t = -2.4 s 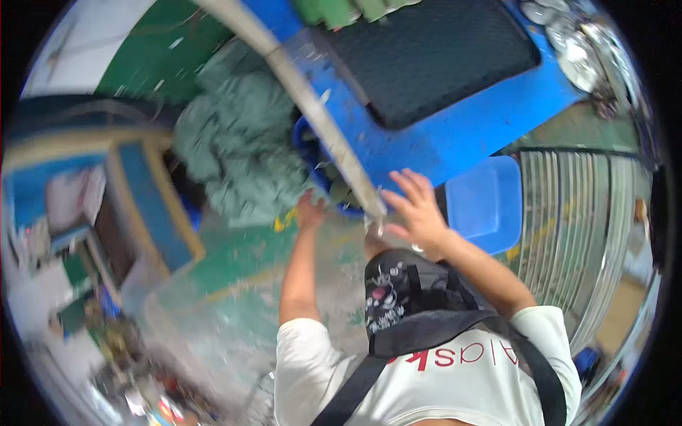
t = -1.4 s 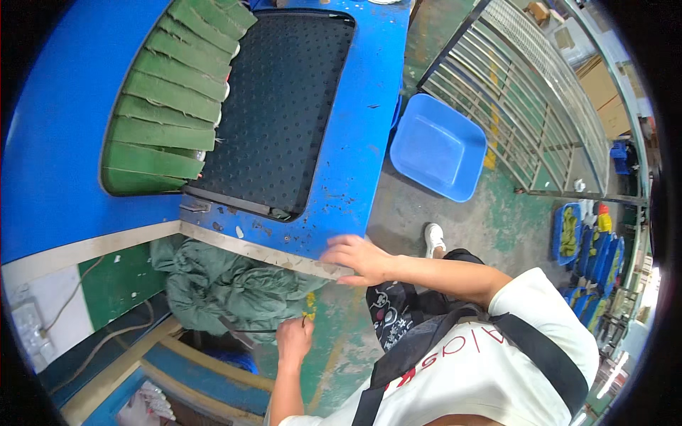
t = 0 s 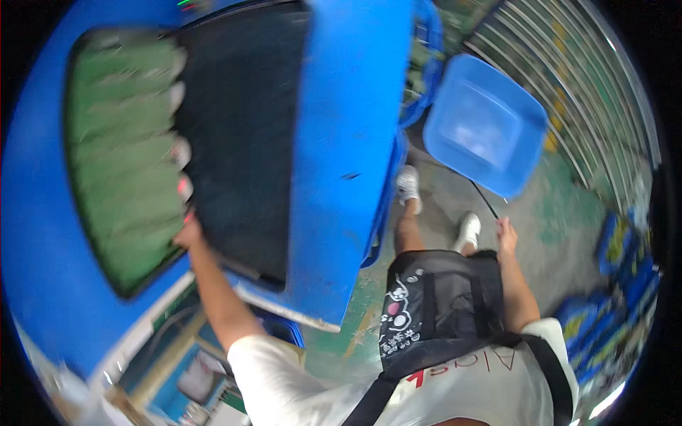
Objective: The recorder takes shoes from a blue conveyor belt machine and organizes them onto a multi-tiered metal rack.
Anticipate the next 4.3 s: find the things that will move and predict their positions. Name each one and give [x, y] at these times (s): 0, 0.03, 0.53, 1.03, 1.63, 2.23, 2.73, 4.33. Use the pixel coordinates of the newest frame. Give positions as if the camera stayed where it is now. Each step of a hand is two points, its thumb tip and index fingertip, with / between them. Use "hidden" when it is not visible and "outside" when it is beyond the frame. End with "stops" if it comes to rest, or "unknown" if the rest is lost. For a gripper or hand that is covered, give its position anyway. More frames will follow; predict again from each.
silver glitter sneaker: [190, 216] [176, 233] [174, 288] [489, 299] [441, 265] [439, 254] [514, 255] [356, 73]
olive shoe last with cord: hidden hidden hidden [426, 269] [400, 254] [440, 222] [475, 190] [463, 142]
left hand: [198, 207]/[172, 209] [185, 217]/[164, 218] [177, 311]/[171, 296] [501, 362]/[497, 270] [475, 255]/[451, 251] [487, 245]/[467, 252] [578, 328]/[560, 289] unknown
right hand: [505, 218]/[496, 223] [503, 214]/[492, 220] [499, 214]/[490, 230] [552, 230]/[532, 222] [466, 235]/[459, 246] [462, 240]/[455, 246] [575, 237]/[554, 233] unknown

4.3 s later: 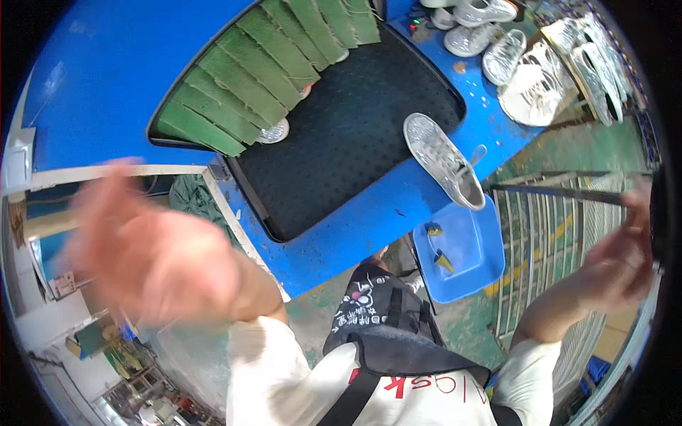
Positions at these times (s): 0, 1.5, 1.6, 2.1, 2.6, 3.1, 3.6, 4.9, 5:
silver glitter sneaker: [272, 131] [432, 315] [411, 310] [423, 345] [461, 300] [440, 165] stops
silver glitter sneaker: hidden hidden hidden hidden hidden [263, 119] [347, 276] [433, 350] [441, 350]
olive shoe last with cord: hidden [408, 293] [407, 297] [402, 312] [421, 295] [439, 276] [456, 257] stops
olive shoe last with cord: hidden hidden hidden hidden hidden hidden [309, 233] [410, 304] [418, 298]
left hand: [179, 275]/[81, 244] [425, 328]/[435, 302] [408, 316]/[406, 292] [419, 346]/[404, 326] [436, 299]/[464, 255] [276, 113]/[234, 101] [280, 319]/[308, 265] [446, 364]/[435, 339] [452, 369]/[443, 342]

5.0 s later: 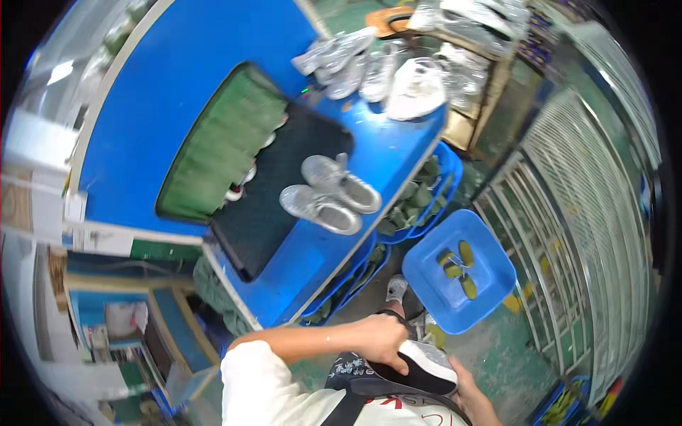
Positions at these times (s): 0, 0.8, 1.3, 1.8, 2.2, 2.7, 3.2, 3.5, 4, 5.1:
silver glitter sneaker: [418, 365] [321, 211] stops
silver glitter sneaker: [234, 193] [231, 205] [396, 321] [392, 346] [391, 347] [409, 347] [446, 359] [370, 286] [309, 240] [308, 239]
silver glitter sneaker: hidden hidden hidden hidden hidden hidden [246, 176] [246, 176] [242, 170] [424, 331]
olive shoe last with cord: [435, 334] [457, 288] [457, 288] [457, 288] [457, 288] [457, 288] hidden hidden hidden hidden
left hand: [403, 372]/[391, 345] [227, 208]/[229, 209] [348, 344]/[371, 310] [382, 348]/[378, 328] [387, 346]/[377, 327] [402, 349]/[385, 333] [400, 370]/[403, 328] [309, 261]/[297, 228] [268, 166]/[234, 175] [409, 331]/[405, 319]
right hand: [449, 358]/[435, 358] [400, 184]/[417, 162] [438, 317]/[432, 309] [403, 345]/[395, 347] [399, 345]/[390, 346] [417, 341]/[408, 343] [484, 348]/[469, 323] [415, 334]/[426, 325] [341, 278]/[342, 259] [436, 325]/[425, 329]

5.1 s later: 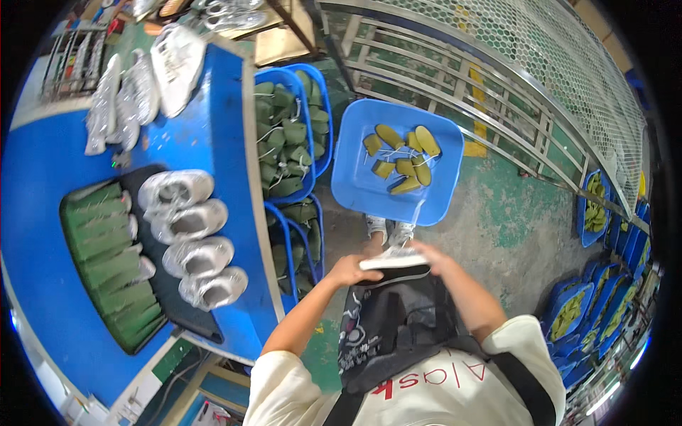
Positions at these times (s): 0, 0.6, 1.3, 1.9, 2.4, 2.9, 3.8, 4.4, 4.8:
silver glitter sneaker: [394, 266] [397, 330] [262, 346] [229, 314] stops
silver glitter sneaker: [145, 268] [145, 268] [145, 268] [146, 298] [378, 296] [375, 296] [408, 339] [284, 349] [254, 334]
silver glitter sneaker: hidden hidden hidden hidden hidden hidden hidden [116, 303] [143, 256]
olive shoe last with cord: hidden hidden hidden hidden [398, 265] [403, 274] [415, 292] hidden hidden
left hand: [378, 280]/[370, 264] [379, 332]/[356, 327] [188, 295]/[178, 285] [149, 317]/[140, 306] [341, 335]/[349, 278] [365, 303]/[343, 296] [391, 375]/[357, 353] [212, 333]/[193, 316] [160, 234]/[145, 259]
right hand: [408, 241]/[402, 250] [420, 290]/[412, 305] [320, 358]/[329, 341] [263, 337]/[244, 306] [402, 259]/[402, 254] [382, 278]/[379, 289] [432, 294]/[415, 302] [349, 360]/[346, 351] [285, 344]/[276, 338]

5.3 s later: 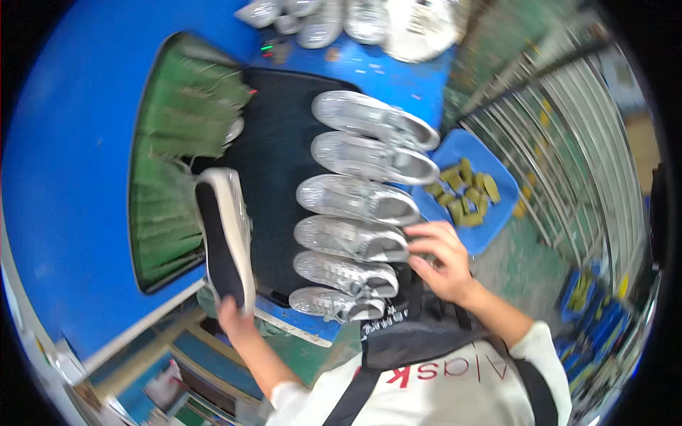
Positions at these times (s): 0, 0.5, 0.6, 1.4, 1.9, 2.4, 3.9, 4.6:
silver glitter sneaker: [226, 240] [506, 280] [492, 271] [446, 292] [443, 297] [554, 326] [385, 84] [385, 84]
silver glitter sneaker: hidden hidden hidden hidden hidden [383, 270] [438, 284] [442, 296]
left hand: [229, 295]/[226, 266] [451, 302]/[465, 268] [453, 290]/[459, 260] [439, 299]/[424, 282] [440, 298]/[423, 284] [527, 343]/[533, 305] [359, 369]/[337, 270] [436, 304]/[421, 288]
right hand: [412, 264]/[411, 249] [488, 265]/[481, 263] [473, 260]/[467, 262] [430, 283]/[424, 288] [430, 289]/[423, 294] [556, 297]/[541, 268] [514, 246]/[495, 207] [434, 289]/[427, 295]

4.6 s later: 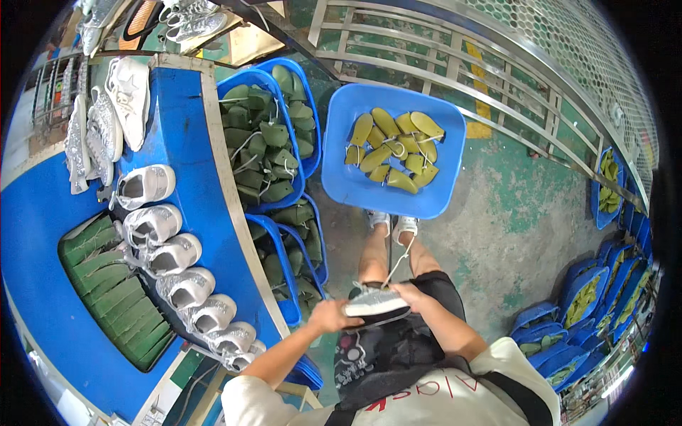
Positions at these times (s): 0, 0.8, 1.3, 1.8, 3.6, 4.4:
silver glitter sneaker: [376, 306] [190, 411] [260, 332] [241, 363] hidden hidden
left hand: [363, 321]/[351, 301] [195, 415]/[182, 386] [252, 347]/[263, 348] [266, 355]/[255, 353] unknown
right hand: [391, 284]/[387, 292] [281, 422]/[274, 421] [178, 196]/[156, 182] [197, 210]/[179, 190] unknown

